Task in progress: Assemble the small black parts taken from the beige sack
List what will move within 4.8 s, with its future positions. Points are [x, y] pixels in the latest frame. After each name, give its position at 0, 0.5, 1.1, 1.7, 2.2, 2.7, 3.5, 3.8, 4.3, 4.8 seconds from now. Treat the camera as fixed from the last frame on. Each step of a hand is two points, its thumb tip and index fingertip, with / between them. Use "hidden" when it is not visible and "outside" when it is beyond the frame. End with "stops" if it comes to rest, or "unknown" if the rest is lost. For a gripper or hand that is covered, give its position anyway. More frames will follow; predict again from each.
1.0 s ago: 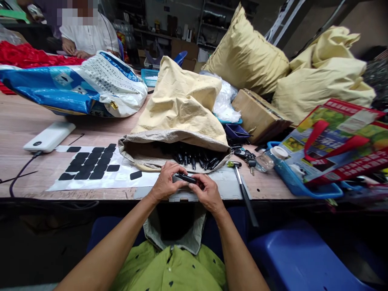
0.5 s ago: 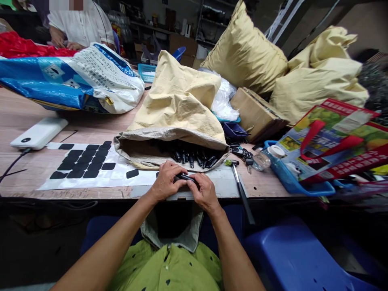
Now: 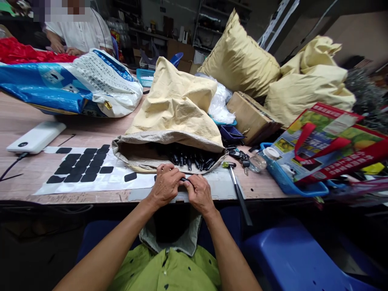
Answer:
small glossy black plastic part: [184, 180] [183, 230] hidden hidden hidden hidden hidden hidden hidden hidden
small glossy black plastic part: hidden hidden [176, 159] [184, 177] [182, 177] [185, 182] stops
left hand: [181, 179]/[184, 178] [180, 228]/[183, 225] [173, 159]/[180, 156] [184, 180]/[186, 176] [183, 179]/[184, 176] [178, 180]/[184, 179] [185, 184]/[186, 180] stops
right hand: [185, 180]/[186, 185] [208, 175]/[198, 181] [201, 176]/[196, 183] [200, 176]/[195, 184] [195, 178]/[194, 176] [181, 182]/[184, 183] [186, 184]/[186, 184] [186, 184]/[188, 183] [186, 182]/[185, 185] [185, 185]/[186, 184]

